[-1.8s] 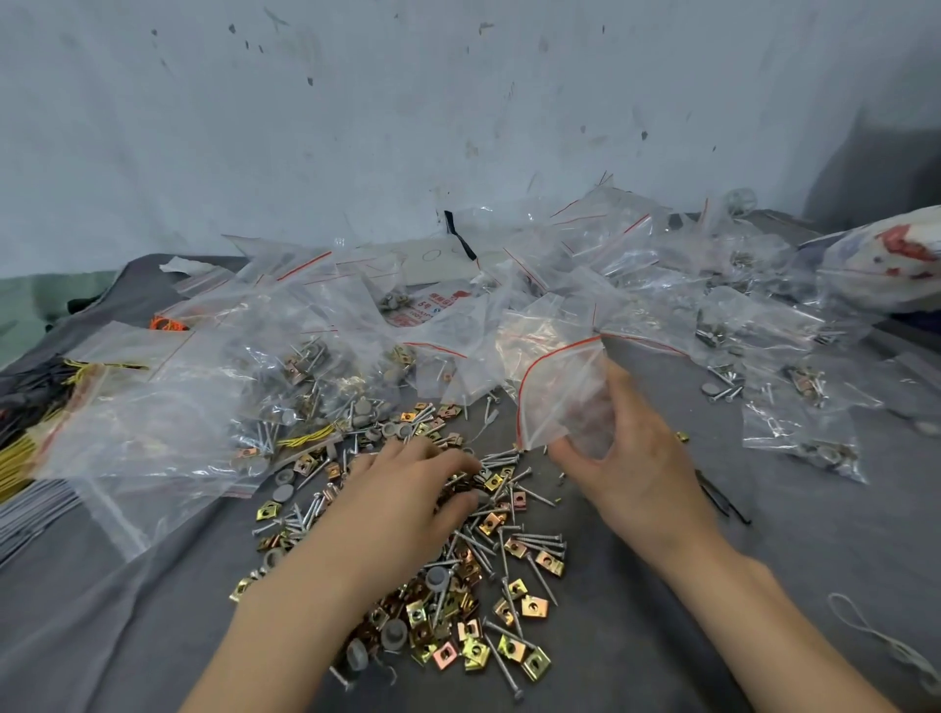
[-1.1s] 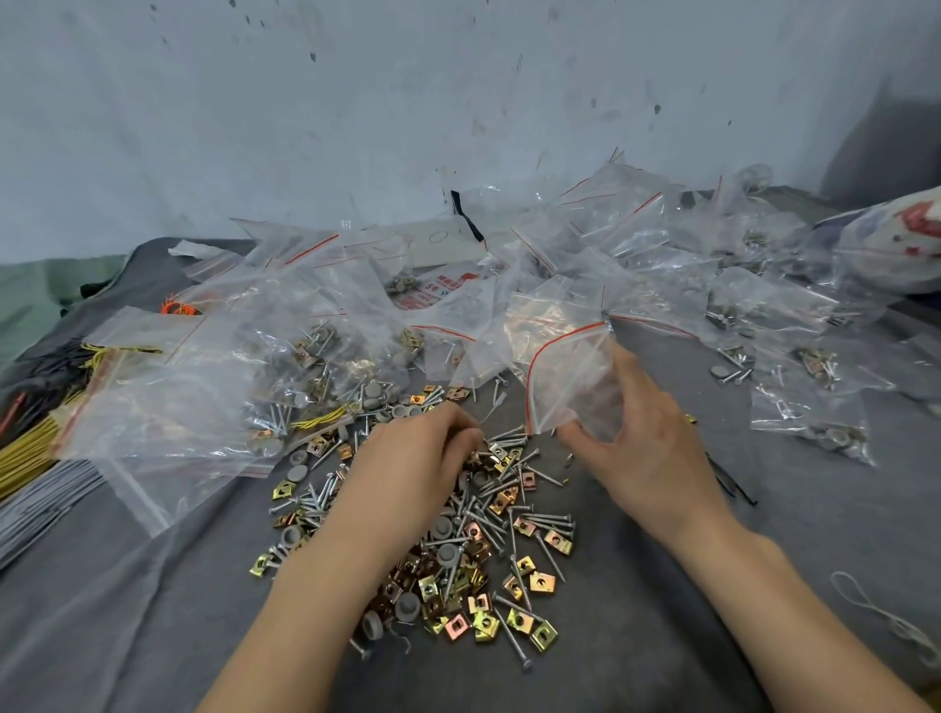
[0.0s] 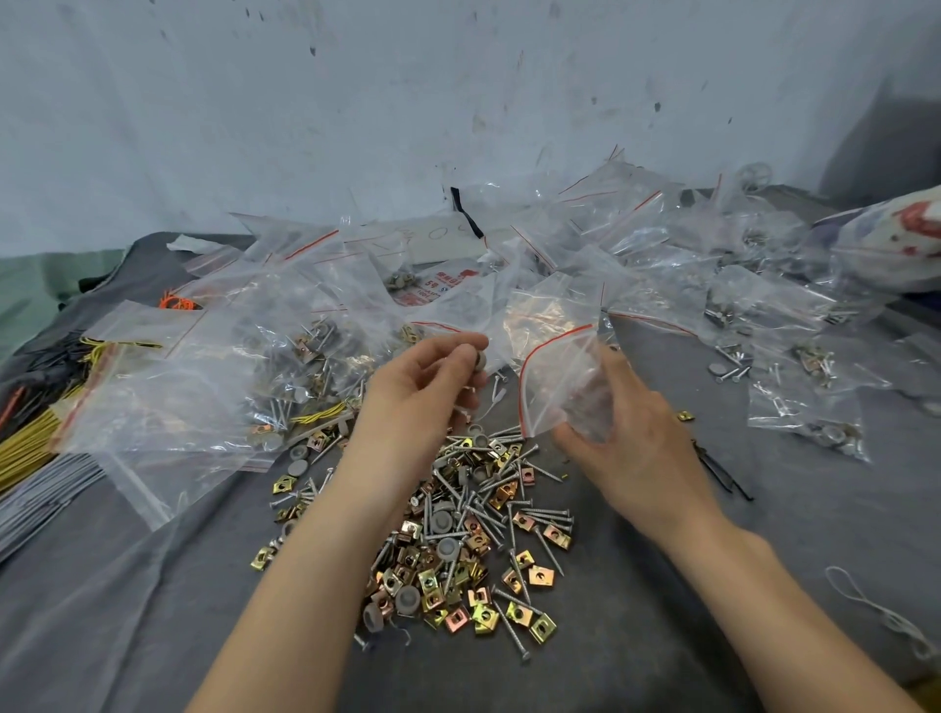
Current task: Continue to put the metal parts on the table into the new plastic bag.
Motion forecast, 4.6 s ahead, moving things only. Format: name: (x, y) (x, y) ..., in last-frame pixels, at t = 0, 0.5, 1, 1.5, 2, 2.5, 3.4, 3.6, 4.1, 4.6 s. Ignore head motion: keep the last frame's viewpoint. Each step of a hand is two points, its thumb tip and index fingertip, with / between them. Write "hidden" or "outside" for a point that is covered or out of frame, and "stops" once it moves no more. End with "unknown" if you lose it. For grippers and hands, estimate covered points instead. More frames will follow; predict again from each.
clear zip bag with red seal: (565, 382) (583, 379) (623, 344) (585, 364) (569, 367) (566, 376) (556, 392) (545, 389) (541, 384) (557, 379)
round grey cap: hidden hidden hidden hidden hidden hidden (459, 380) (462, 376) (443, 348) hidden
left hand: (467, 352)/(489, 346) (567, 330)/(575, 305) (519, 410)/(510, 392) (481, 463)/(496, 452) (491, 439)/(490, 431) (464, 387)/(478, 398) (454, 389)/(469, 365) (452, 370)/(478, 372) (437, 346)/(456, 344) (541, 345)/(550, 321)
right hand: (547, 419)/(577, 339) (551, 419)/(593, 332) (593, 380)/(619, 355) (564, 405)/(598, 334) (552, 408)/(584, 337) (549, 415)/(581, 338) (536, 428)/(563, 348) (530, 423)/(555, 341) (529, 418)/(552, 340) (528, 413)/(559, 329)

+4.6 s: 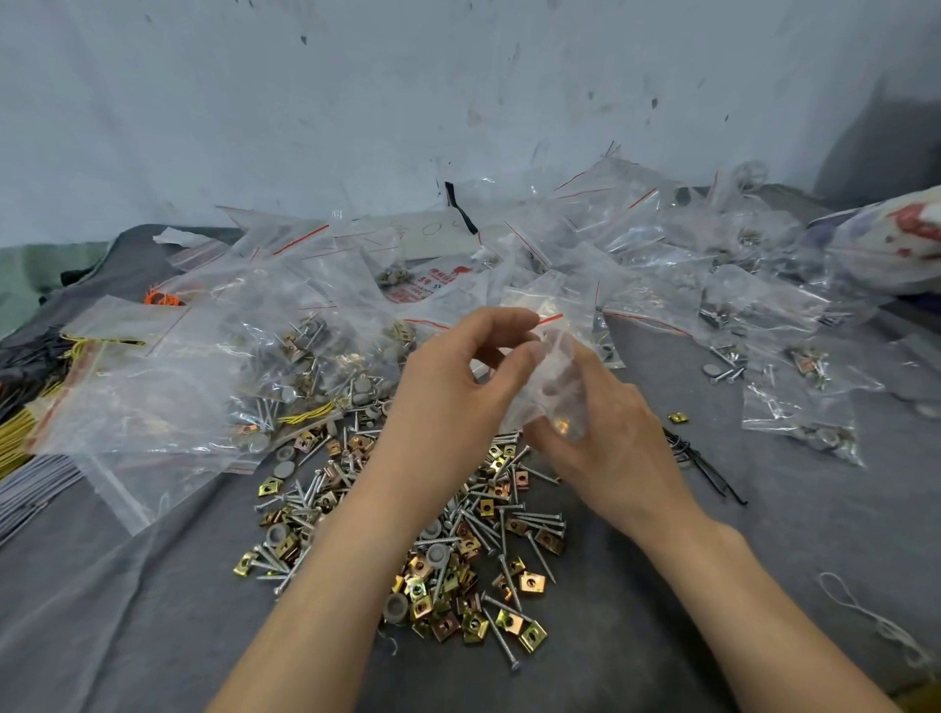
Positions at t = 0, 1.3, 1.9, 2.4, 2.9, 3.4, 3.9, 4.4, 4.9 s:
clear zip bag with red seal: (550, 381) (545, 370) (585, 338) (595, 334) (574, 345) (538, 371) (532, 384) stops
silver screw: hidden hidden hidden hidden (483, 416) (449, 432) (454, 418) hidden hidden
left hand: (534, 347)/(543, 322) (509, 490)/(477, 415) (520, 432)/(510, 397) (517, 442)/(519, 426) (487, 421)/(496, 407) (460, 432)/(468, 413) (464, 424)/(477, 403) (433, 367)/(455, 365) (485, 367)/(511, 359)
right hand: (520, 416)/(553, 330) (532, 407)/(555, 332) (566, 373)/(583, 351) (577, 362)/(594, 351) (560, 376)/(575, 341) (528, 412)/(542, 345) (521, 422)/(534, 341) stops

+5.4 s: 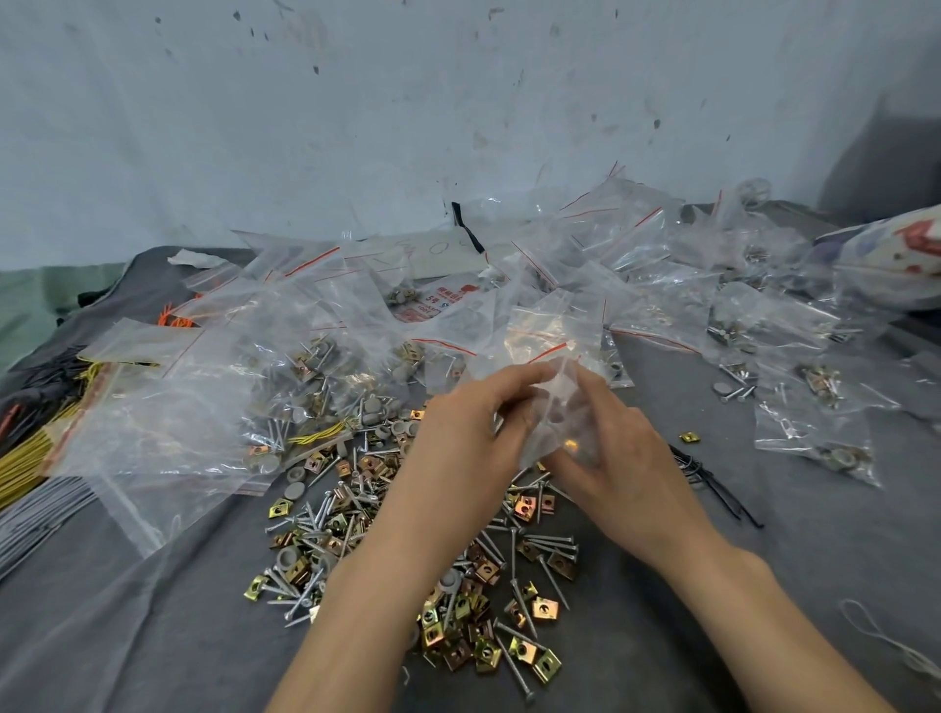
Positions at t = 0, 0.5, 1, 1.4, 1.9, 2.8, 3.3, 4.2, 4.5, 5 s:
silver screw: hidden hidden hidden (475, 411) (501, 369) hidden hidden hidden hidden hidden
silver screw: hidden hidden hidden hidden hidden hidden hidden (482, 399) (516, 375) hidden
left hand: (536, 400)/(563, 367) (480, 411)/(485, 396) (514, 471)/(509, 472) (464, 400)/(485, 385) (488, 363)/(504, 357) (490, 400)/(509, 390) (502, 499)/(508, 486) (472, 387)/(491, 383) (497, 369)/(513, 352) (546, 378)/(553, 370)
right hand: (535, 447)/(550, 366) (539, 428)/(559, 358) (547, 434)/(559, 360) (547, 434)/(563, 357) (538, 434)/(556, 358) (549, 433)/(567, 358) (556, 429)/(571, 355) (550, 429)/(564, 352) stops

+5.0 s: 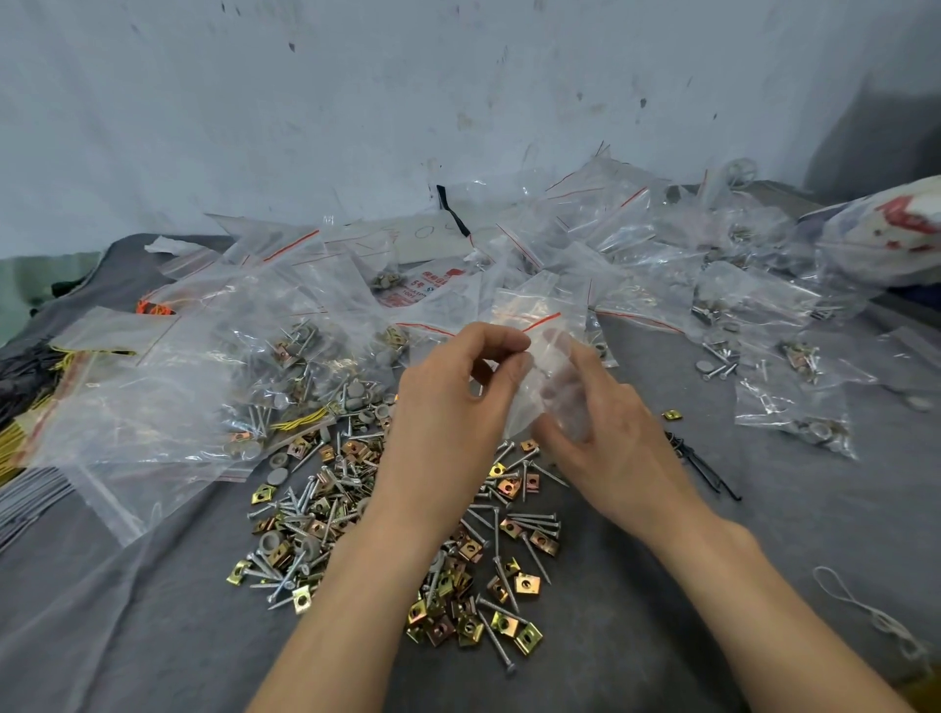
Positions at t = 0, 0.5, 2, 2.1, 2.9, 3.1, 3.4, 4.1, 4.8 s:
silver screw: hidden hidden (478, 386) (476, 374) (509, 348) hidden hidden hidden hidden
left hand: (525, 357)/(532, 348) (474, 345)/(490, 330) (475, 383)/(487, 378) (470, 372)/(486, 363) (491, 334)/(492, 330) (516, 352)/(524, 342) (502, 349)/(524, 326) (491, 466)/(492, 447) (462, 398)/(469, 368)

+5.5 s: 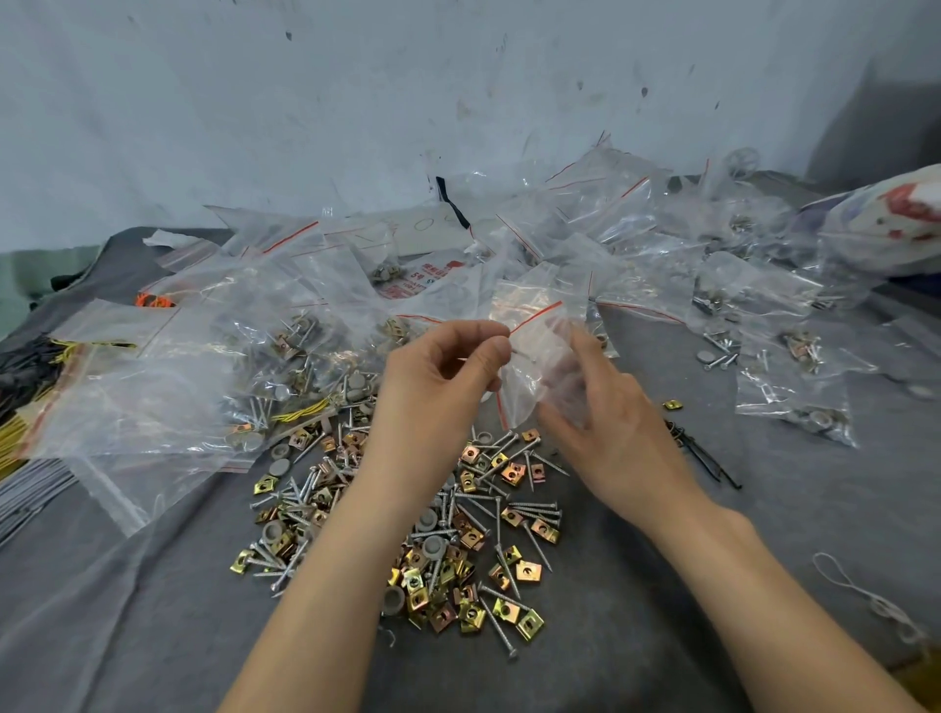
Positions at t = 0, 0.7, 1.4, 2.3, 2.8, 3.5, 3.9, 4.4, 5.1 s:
silver screw: hidden hidden hidden (469, 392) (470, 345) hidden hidden hidden hidden
left hand: (501, 344)/(507, 335) (471, 340)/(489, 337) (501, 467)/(502, 433) (468, 392)/(478, 385) (443, 345)/(459, 335) (519, 349)/(540, 334) (486, 401)/(492, 392) (479, 451)/(494, 430) (458, 436)/(487, 419)

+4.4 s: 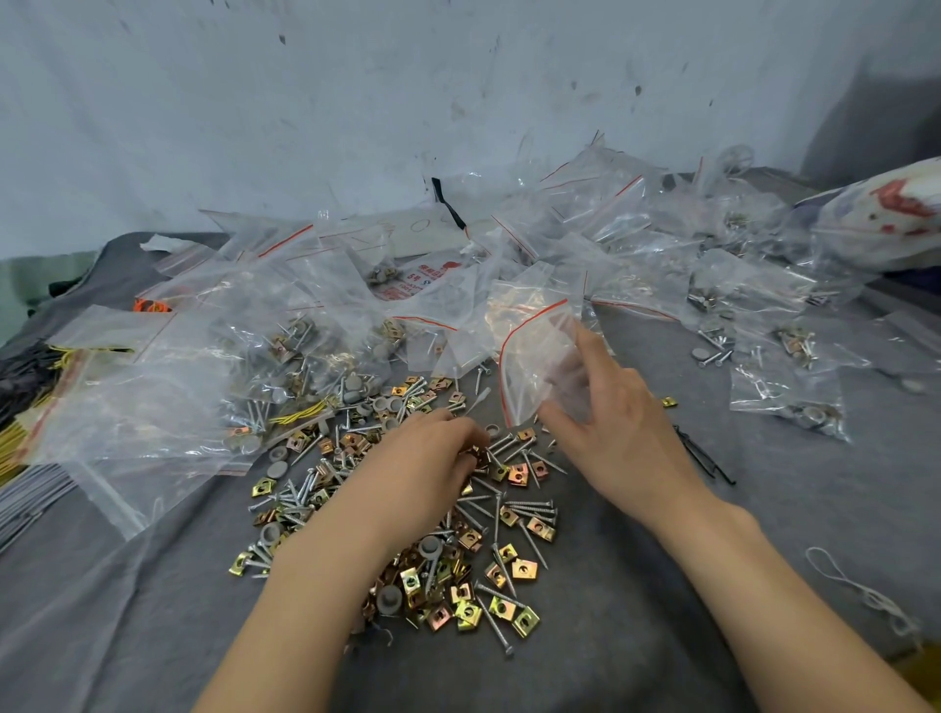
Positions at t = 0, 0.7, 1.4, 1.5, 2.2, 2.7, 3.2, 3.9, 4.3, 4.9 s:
clear zip bag with red seal: (541, 363) (542, 362) (541, 363) (542, 364) (540, 363) (544, 362) (536, 368) (540, 380) (550, 386) (562, 365)
brass clip nut: hidden hidden hidden hidden hidden hidden (479, 365) (549, 415) hidden hidden
left hand: (475, 451)/(490, 430) (454, 437)/(483, 419) (551, 465)/(543, 442) (553, 468)/(540, 444) (558, 452)/(544, 426) (469, 378)/(468, 390) (468, 354)/(473, 364) (522, 356)/(539, 330) (543, 367)/(561, 369) (556, 359)/(563, 356)
right hand: (542, 397)/(551, 321) (544, 394)/(553, 322) (545, 395)/(552, 315) (545, 395)/(551, 317) (541, 396)/(549, 317) (543, 393)/(552, 319) (535, 398)/(543, 320) (514, 420)/(536, 324) (516, 417)/(533, 331) (523, 401)/(557, 315)

